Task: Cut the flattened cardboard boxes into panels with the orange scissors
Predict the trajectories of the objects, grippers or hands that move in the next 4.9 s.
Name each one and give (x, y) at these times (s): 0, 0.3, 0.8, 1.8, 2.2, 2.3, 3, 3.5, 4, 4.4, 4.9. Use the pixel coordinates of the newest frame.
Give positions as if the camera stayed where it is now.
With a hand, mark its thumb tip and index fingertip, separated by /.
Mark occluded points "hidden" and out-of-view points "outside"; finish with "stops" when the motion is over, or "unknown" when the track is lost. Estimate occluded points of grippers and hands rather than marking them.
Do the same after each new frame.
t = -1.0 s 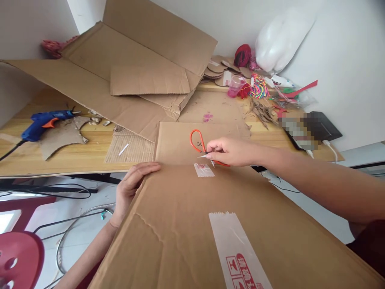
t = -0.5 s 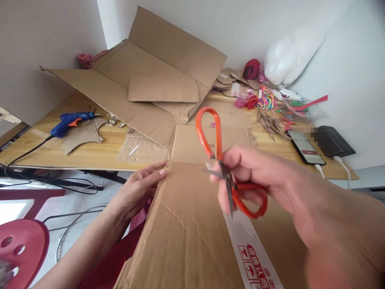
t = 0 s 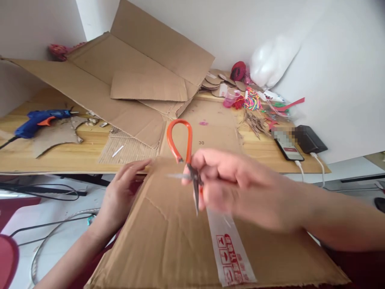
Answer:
orange-handled scissors: (190, 165) (193, 148) (179, 149) (161, 150) (163, 151) (165, 151) (168, 152) (172, 154) (178, 152) (182, 155) (192, 155)
flattened cardboard box with white tape and printed 30: (205, 215) (211, 196) (212, 199) (205, 200) (205, 199) (205, 199) (205, 198) (206, 199) (205, 199) (204, 201) (201, 201)
left hand: (153, 179)/(153, 162) (162, 175)/(168, 163) (164, 176)/(175, 163) (159, 175)/(168, 163) (159, 175)/(168, 164) (159, 175)/(167, 164) (160, 172)/(167, 162) (159, 172)/(167, 163) (159, 172)/(167, 163) (159, 172)/(167, 162) (157, 175)/(167, 161)
right hand: (195, 172)/(194, 184) (199, 151)/(206, 155) (188, 153)/(193, 153) (170, 154)/(174, 154) (175, 154)/(179, 156) (175, 154)/(180, 155) (178, 155)/(182, 155) (187, 154)/(188, 156) (188, 154)/(191, 153) (197, 155)/(197, 157) (203, 156)/(205, 156)

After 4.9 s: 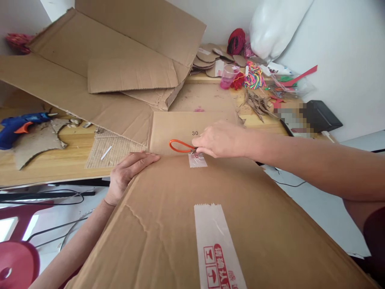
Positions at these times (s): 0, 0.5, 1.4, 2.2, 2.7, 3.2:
orange-handled scissors: (188, 149) (240, 139) (184, 147) (233, 114) (231, 112) hidden
flattened cardboard box with white tape and printed 30: (202, 197) (200, 191) (193, 198) (175, 178) (160, 161) (176, 100)
left hand: (151, 174)/(160, 159) (142, 171)/(150, 158) (143, 179)/(157, 160) unknown
right hand: (201, 148)/(203, 148) (237, 141)/(245, 148) (191, 152)/(197, 151) (232, 116)/(232, 112) (222, 118)/(220, 123) outside

